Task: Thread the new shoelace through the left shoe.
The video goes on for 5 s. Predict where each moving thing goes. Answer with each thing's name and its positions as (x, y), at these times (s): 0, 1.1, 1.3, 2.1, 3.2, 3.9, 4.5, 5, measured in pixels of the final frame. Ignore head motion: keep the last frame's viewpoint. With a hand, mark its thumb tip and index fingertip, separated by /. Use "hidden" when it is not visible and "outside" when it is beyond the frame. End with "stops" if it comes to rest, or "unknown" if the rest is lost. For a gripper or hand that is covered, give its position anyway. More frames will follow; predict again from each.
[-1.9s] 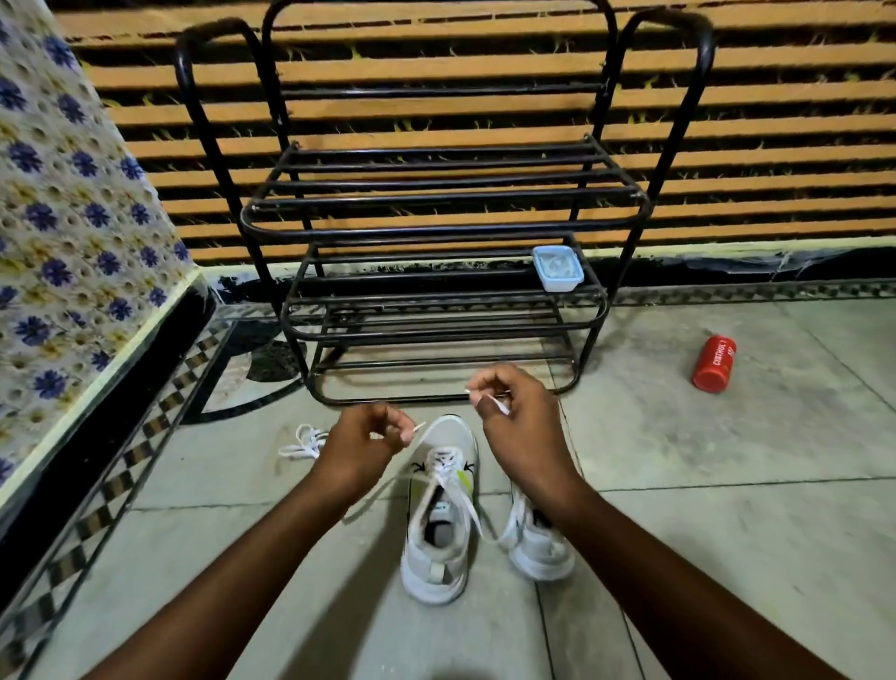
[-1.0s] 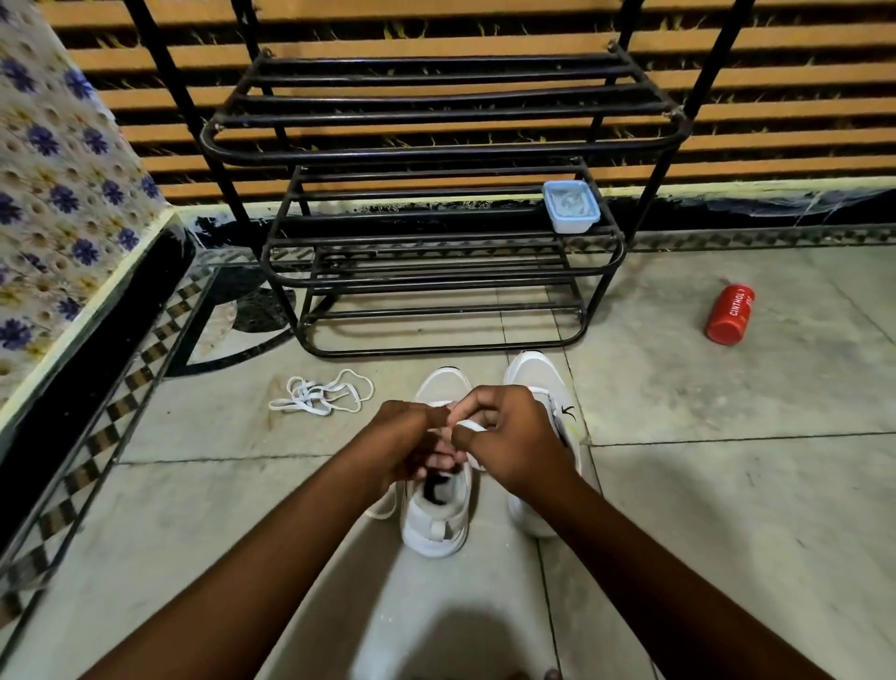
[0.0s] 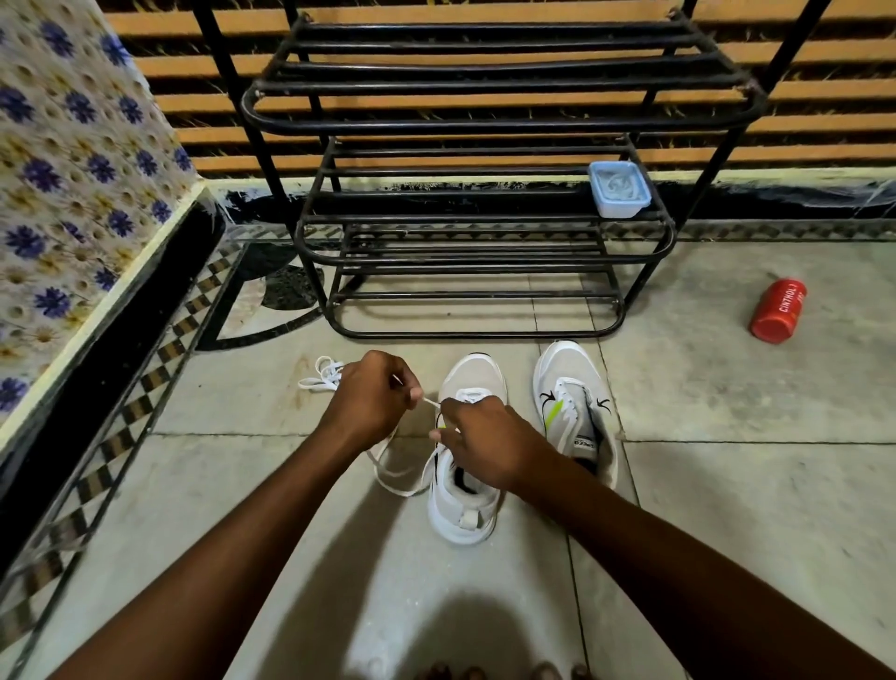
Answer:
white shoelace: (426, 425) (486, 398) (481, 394) (475, 396) (473, 428) (472, 430) (477, 428) (483, 406)
left hand: (404, 392)/(414, 400) (482, 405)/(474, 406) (481, 410)/(466, 409) (464, 408)/(470, 390) (385, 414)/(379, 422) (390, 427)/(381, 435) (433, 416)/(447, 427) (465, 410)/(472, 399)
right hand: (434, 427)/(448, 425) (517, 363)/(501, 368) (479, 393)/(480, 390) (486, 388)/(486, 389) (549, 441)/(561, 446) (553, 440)/(565, 440) (515, 465)/(521, 467) (497, 404)/(488, 391)

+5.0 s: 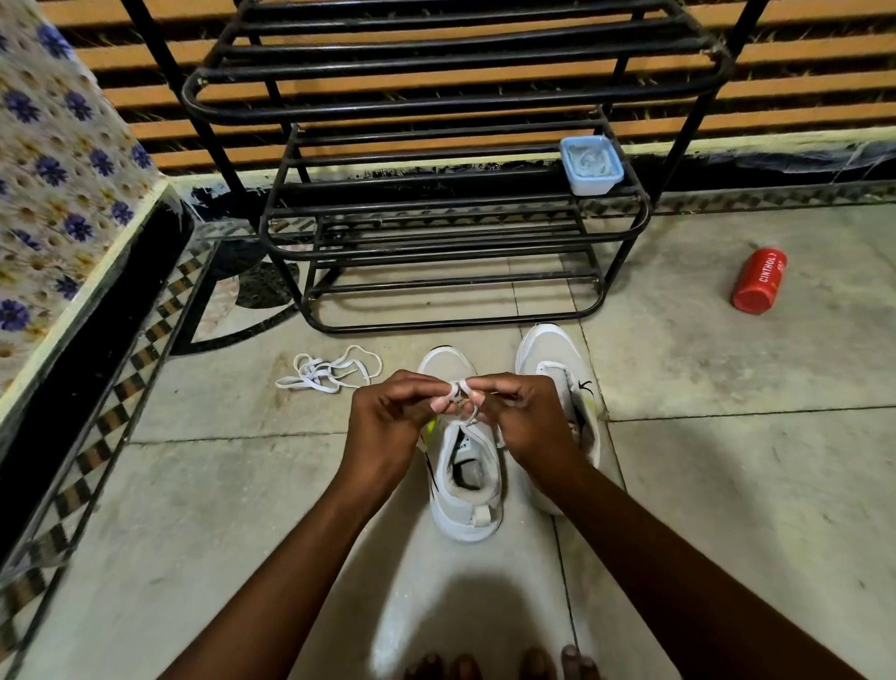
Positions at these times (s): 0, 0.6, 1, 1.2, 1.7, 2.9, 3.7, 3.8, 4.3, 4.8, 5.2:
white shoelace: (459, 397) (459, 407) (462, 404) (456, 404) (462, 406) (463, 396) (460, 398) (459, 400) (459, 397) (450, 421) (449, 422)
left hand: (442, 402)/(448, 391) (460, 410)/(446, 394) (441, 400)/(439, 400) (404, 400)/(406, 402) (423, 365)/(423, 372) (478, 416)/(461, 415) (463, 407)/(450, 402) (441, 395)/(443, 386) (416, 402)/(436, 396) (386, 443)/(390, 436) (380, 437)/(378, 428)
right hand: (474, 394)/(463, 382) (478, 403)/(458, 399) (484, 388)/(481, 392) (504, 390)/(499, 387) (496, 395)/(486, 400) (479, 394)/(475, 382) (473, 402)/(470, 390) (476, 398)/(471, 383) (498, 387)/(491, 379) (539, 405)/(528, 406) (550, 402)/(538, 410)

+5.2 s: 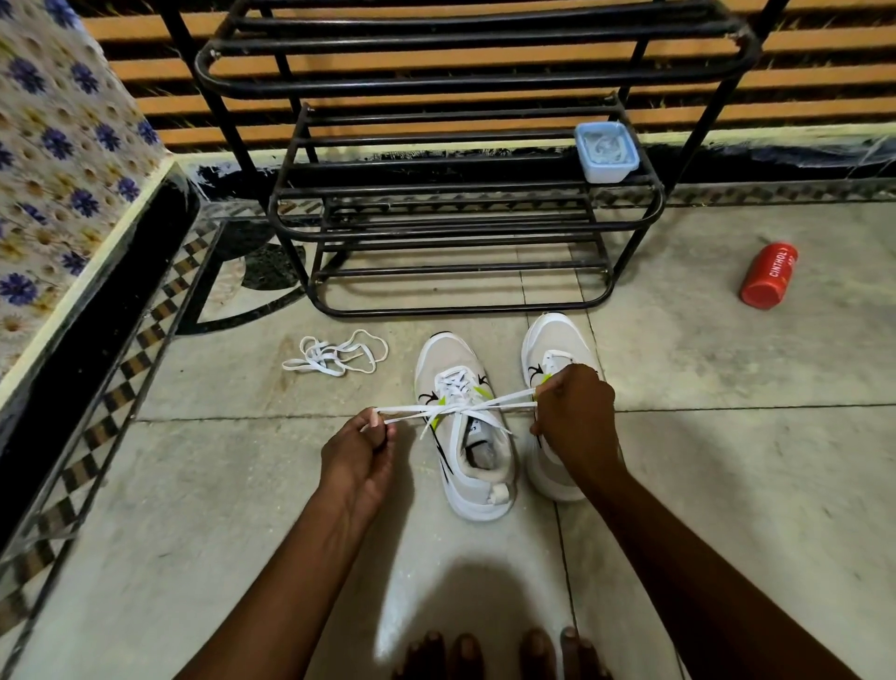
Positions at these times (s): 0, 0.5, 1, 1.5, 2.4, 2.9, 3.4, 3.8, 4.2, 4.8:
white shoelace: (333, 355) (333, 355) (333, 355) (333, 355) (317, 355) (334, 377) (330, 405) (342, 417) (322, 386) (325, 395)
left hand: (387, 420)/(384, 411) (382, 424)/(385, 418) (397, 421)/(395, 412) (462, 436)/(433, 399) (382, 373)/(385, 374) (293, 328)/(293, 334) (218, 345)/(216, 354) (276, 502)/(284, 507) (315, 408)/(331, 422) (319, 392)/(336, 407)
right hand: (558, 390)/(545, 397) (561, 380)/(547, 397) (545, 394)/(536, 397) (481, 433)/(483, 396) (431, 371)/(432, 372) (365, 394)/(368, 391) (354, 389)/(356, 390) (350, 384)/(346, 387) (346, 363)/(352, 354) (379, 338)/(384, 327)

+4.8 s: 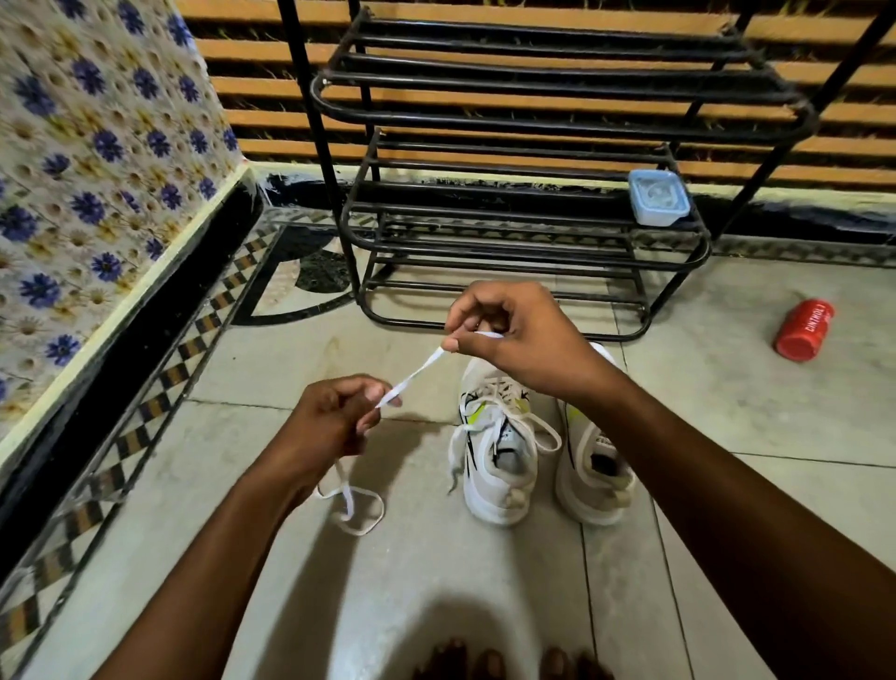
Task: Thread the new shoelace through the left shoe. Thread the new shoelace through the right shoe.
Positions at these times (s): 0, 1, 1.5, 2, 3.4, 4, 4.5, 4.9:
white shoelace: (399, 388) (437, 409) (377, 451) (372, 496) (607, 528) (571, 505) (558, 505) (562, 503)
left hand: (377, 389)/(391, 405) (446, 422)/(448, 389) (347, 432)/(351, 439) (355, 515)/(353, 491) (618, 422)/(605, 408) (602, 371)/(605, 372) (581, 382)/(595, 395) (592, 392)/(607, 402)
right hand: (447, 344)/(453, 334) (446, 382)/(441, 384) (468, 409)/(459, 414) (468, 446)/(456, 451) (636, 408)/(644, 401) (612, 415)/(626, 386) (623, 411)/(621, 400) (633, 409)/(622, 392)

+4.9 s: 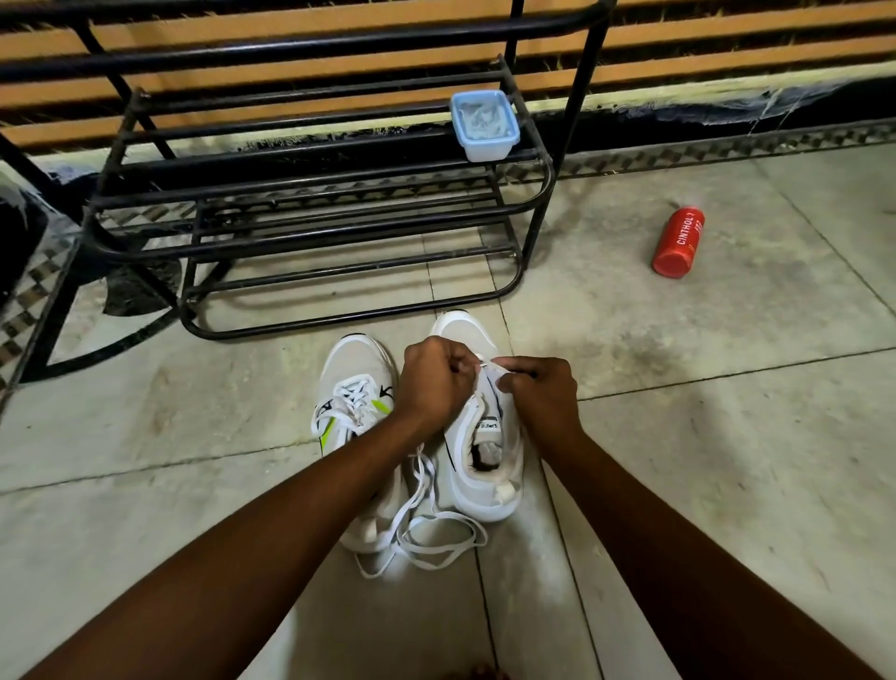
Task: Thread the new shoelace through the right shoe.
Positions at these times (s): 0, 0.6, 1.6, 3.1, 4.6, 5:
white shoelace: (421, 522) (421, 523) (419, 523) (430, 490) (427, 503) (427, 491)
left hand: (458, 370)/(477, 378) (468, 372)/(477, 378) (471, 370)/(480, 360) (469, 386)/(477, 365) (469, 367)/(477, 357) (460, 355)/(461, 353)
right hand: (500, 382)/(490, 363) (499, 382)/(488, 363) (488, 382)/(487, 371) (538, 324)/(536, 327) (520, 380)/(525, 370) (479, 413)/(486, 375)

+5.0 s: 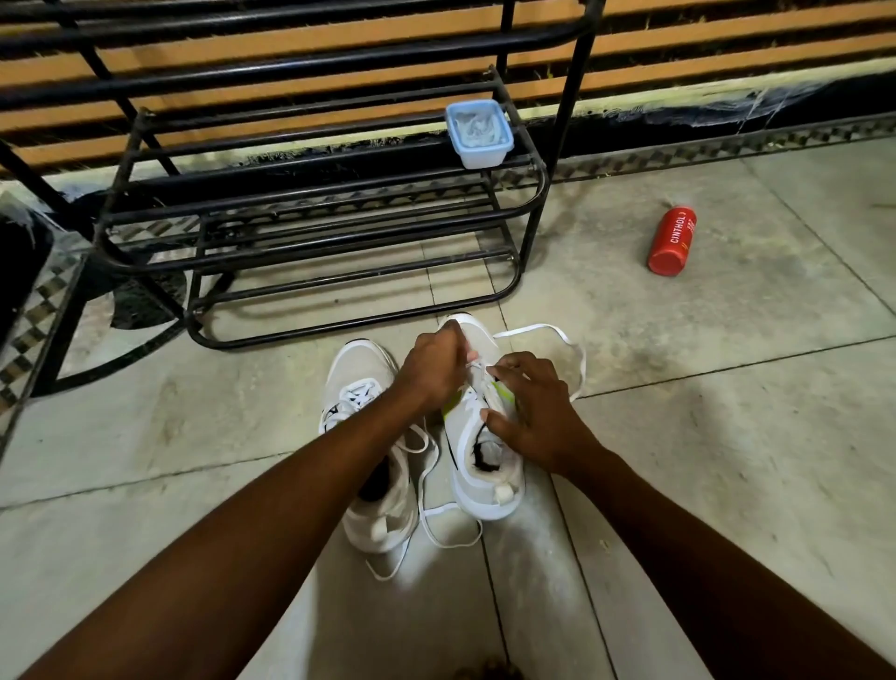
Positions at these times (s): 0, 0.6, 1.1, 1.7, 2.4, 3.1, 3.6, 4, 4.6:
white shoelace: (434, 491) (468, 327) (509, 296) (478, 314) (479, 337) (535, 333) (540, 332) stops
left hand: (462, 357)/(463, 355) (469, 279)/(465, 279) (340, 327)/(335, 342) (441, 311)/(458, 298) (441, 333)/(457, 335) (479, 403)/(454, 396) (451, 396)/(456, 392) (448, 394)/(461, 379) (444, 368)/(449, 379)
right hand: (483, 412)/(488, 375) (462, 356)/(462, 298) (539, 251)/(537, 254) (468, 334)/(457, 279) (468, 339)/(466, 333) (474, 371)/(479, 372) (460, 373)/(463, 376) (458, 370)/(460, 370) (469, 375)/(455, 373)

